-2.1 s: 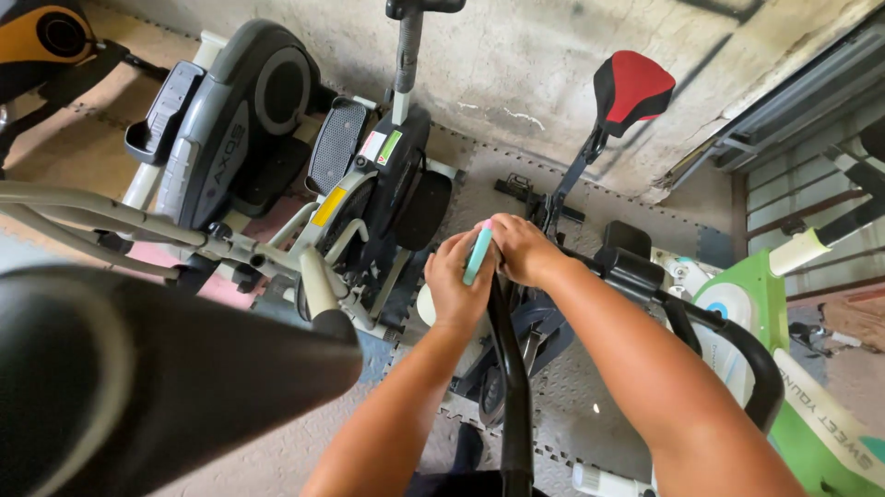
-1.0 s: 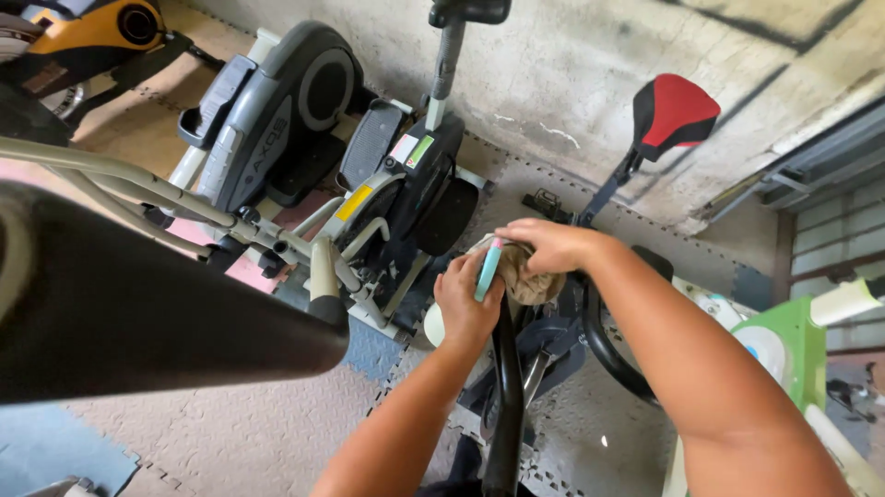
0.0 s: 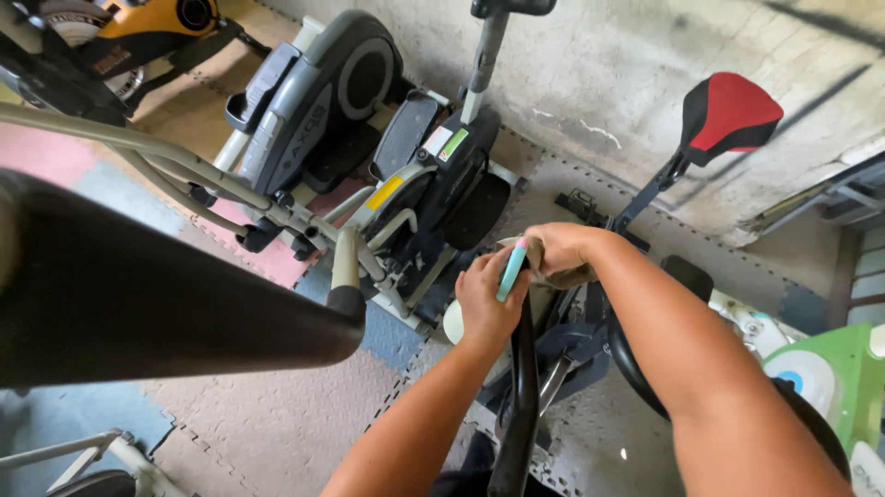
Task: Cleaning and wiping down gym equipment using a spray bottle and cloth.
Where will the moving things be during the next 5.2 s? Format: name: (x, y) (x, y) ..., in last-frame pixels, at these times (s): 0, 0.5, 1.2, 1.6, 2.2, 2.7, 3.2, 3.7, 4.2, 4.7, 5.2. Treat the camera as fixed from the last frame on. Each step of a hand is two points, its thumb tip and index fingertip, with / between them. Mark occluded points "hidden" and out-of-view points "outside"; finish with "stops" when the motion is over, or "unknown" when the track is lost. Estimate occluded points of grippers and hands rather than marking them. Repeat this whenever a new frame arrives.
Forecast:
white spray bottle with teal and pink nozzle: (505, 287) (507, 285) (507, 285) (506, 289) (506, 291) (509, 290) (477, 282) (470, 274) (482, 294) (543, 257) (545, 269)
beige cleaning cloth: (548, 269) (545, 267) (547, 267) (543, 265) (545, 265) (550, 265) (534, 253) (526, 299) (544, 282) (700, 238) (571, 293)
left hand: (527, 275)/(513, 249) (529, 275)/(516, 249) (528, 276)/(516, 250) (529, 279)/(516, 252) (530, 280)/(518, 255) (527, 278)/(517, 255) (488, 276)/(483, 247) (485, 270)/(482, 239) (493, 289)/(494, 260) (553, 258)/(577, 219) (557, 275)/(583, 241)
right hand: (540, 276)/(533, 253) (538, 272)/(535, 246) (542, 282)/(529, 262) (544, 277)/(533, 262) (545, 287)/(526, 272) (545, 271)/(532, 260) (553, 279)/(518, 228) (531, 344)/(523, 296) (544, 251)/(523, 261) (720, 233)/(697, 221) (586, 297)/(585, 248)

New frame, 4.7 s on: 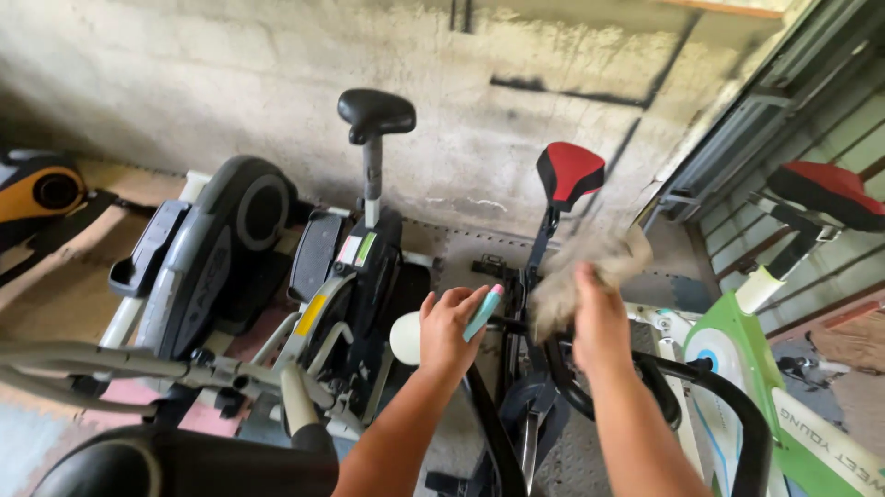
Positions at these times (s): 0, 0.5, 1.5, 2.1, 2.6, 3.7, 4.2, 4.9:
white spray bottle with teal and pink nozzle: (473, 327) (478, 337) (464, 295) (454, 294) (471, 317) (463, 334) (520, 337) (513, 369)
beige cleaning cloth: (581, 273) (511, 348) (501, 316) (499, 325) (498, 388) (609, 324) (538, 359) (529, 370)
left hand: (482, 325)/(488, 287) (489, 339)/(499, 304) (493, 276)/(480, 251) (479, 281)/(475, 254) (487, 310)/(493, 283) (482, 328)/(490, 298) (549, 331)/(552, 292) (545, 345)/(532, 313)
right hand: (591, 266)/(574, 261) (524, 347)/(508, 305) (505, 334)/(500, 327) (507, 355)/(509, 319) (517, 377)/(502, 378) (570, 341)/(574, 328) (520, 382)/(548, 356) (537, 351)/(538, 341)

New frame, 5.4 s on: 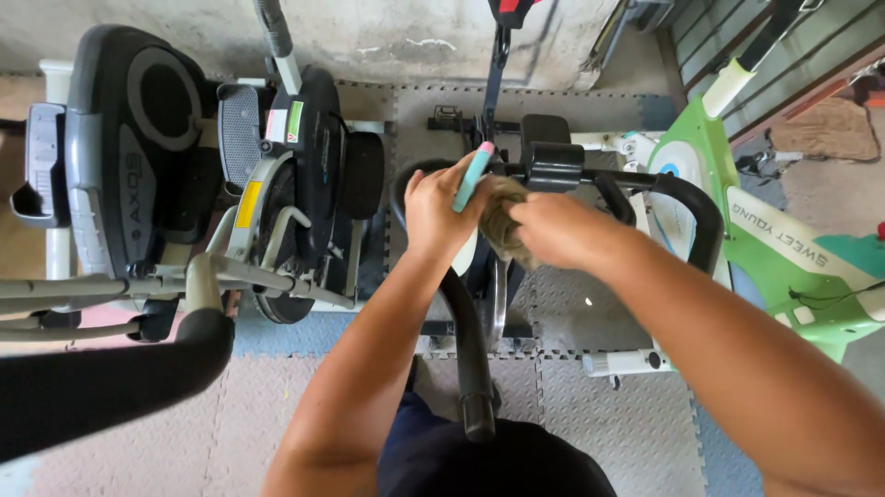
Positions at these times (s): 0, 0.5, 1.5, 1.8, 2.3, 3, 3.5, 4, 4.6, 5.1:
white spray bottle with teal and pink nozzle: (465, 193) (463, 183) (463, 187) (466, 188) (462, 195) (462, 195) (464, 198) (473, 197) (477, 196) (636, 278)
beige cleaning cloth: (505, 221) (494, 188) (498, 206) (500, 190) (503, 217) (500, 206) (503, 201) (508, 225) (557, 231) (612, 242)
left hand: (488, 179)/(478, 149) (479, 180)/(472, 171) (481, 180)/(472, 167) (483, 185)/(477, 169) (485, 187)/(475, 176) (484, 189)/(475, 177) (485, 190)/(479, 175) (492, 196)/(485, 181) (506, 185)/(502, 173) (695, 266)/(682, 240)
right hand: (522, 231)/(517, 222) (505, 200)/(507, 194) (514, 224)/(511, 218) (496, 225)/(494, 193) (505, 222)/(509, 222) (508, 230)/(506, 215) (502, 225)/(500, 204) (537, 254)/(510, 208) (595, 257)/(574, 209) (625, 248)/(616, 218)

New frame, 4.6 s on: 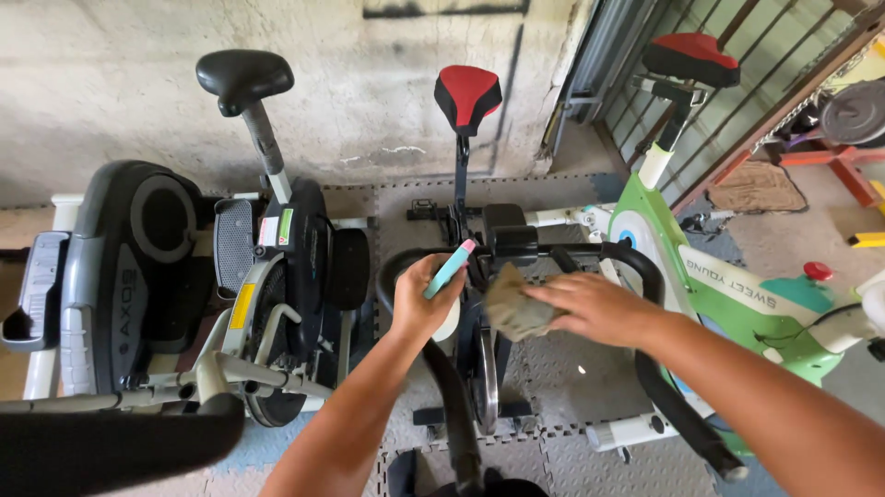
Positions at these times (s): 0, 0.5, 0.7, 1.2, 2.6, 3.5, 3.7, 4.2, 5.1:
white spray bottle with teal and pink nozzle: (440, 283) (557, 334) (577, 384) (592, 409) (581, 319) (581, 315) (580, 313) (588, 320) (589, 325)
beige cleaning cloth: (516, 305) (567, 309) (561, 284) (562, 287) (549, 255) (547, 248) (544, 249) (507, 235) (516, 246)
left hand: (462, 271)/(458, 262) (598, 320)/(585, 301) (619, 375)/(603, 356) (614, 398)/(609, 379) (600, 307)/(596, 294) (598, 303)/(598, 290) (597, 302)/(597, 288) (603, 312)/(602, 291) (601, 317)/(600, 294)
right hand: (551, 325)/(527, 285) (578, 313)/(566, 288) (582, 291)/(562, 268) (591, 296)/(574, 277) (556, 238)/(554, 237) (553, 236)/(548, 232) (551, 234)/(552, 230) (524, 232)/(513, 222) (529, 242)/(516, 241)

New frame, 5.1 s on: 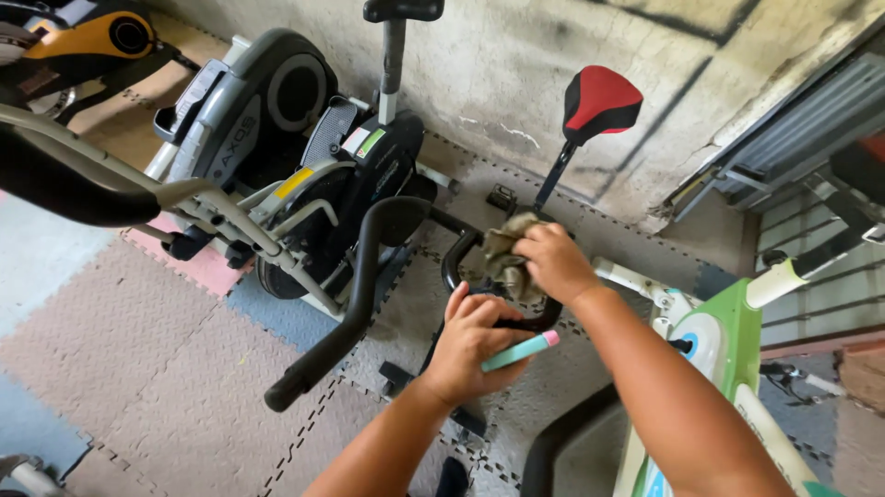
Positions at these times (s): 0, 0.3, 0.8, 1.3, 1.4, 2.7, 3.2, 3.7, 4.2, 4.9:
white spray bottle with teal and pink nozzle: (503, 359) (506, 355) (472, 397) (454, 377) (450, 383) (384, 372) (393, 362) (385, 358) (359, 337) (284, 219)
beige cleaning cloth: (512, 255) (591, 264) (549, 283) (518, 367) (558, 391) (526, 305) (490, 331) (482, 332) (446, 257) (538, 346)
left hand: (522, 360)/(533, 338) (528, 358)/(536, 341) (496, 388)/(499, 371) (478, 376)/(486, 354) (476, 380)/(482, 360) (408, 375)/(415, 358) (419, 361)/(418, 355) (407, 357)/(406, 350) (382, 334)/(377, 336) (306, 201)/(296, 183)
right hand: (528, 259)/(514, 250) (604, 266)/(600, 255) (556, 271)/(554, 264) (537, 340)/(527, 325) (562, 371)/(553, 340) (551, 295)/(553, 288) (509, 350)/(504, 335) (486, 346)/(487, 331) (443, 261)/(448, 261) (508, 394)/(535, 349)

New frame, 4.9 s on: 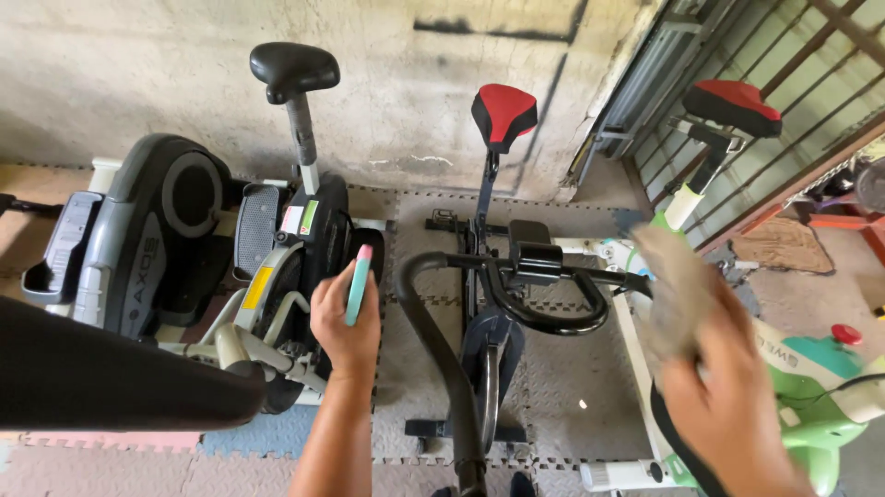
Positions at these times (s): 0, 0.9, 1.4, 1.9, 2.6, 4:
white spray bottle with teal and pink nozzle: (355, 300) (491, 285) (503, 242) (520, 223) (514, 190) (497, 224)
beige cleaning cloth: (675, 293) (624, 302) (607, 305) (514, 269) (545, 206) (515, 226)
left hand: (368, 275)/(354, 261) (515, 270)/(511, 242) (530, 230)/(528, 211) (537, 221)/(537, 197) (529, 183)/(527, 161) (506, 222)/(504, 204)
right hand: (669, 340)/(676, 296) (464, 305)/(458, 284) (624, 316)/(591, 304) (521, 267)/(508, 237) (558, 216)/(551, 205) (527, 235)/(517, 227)

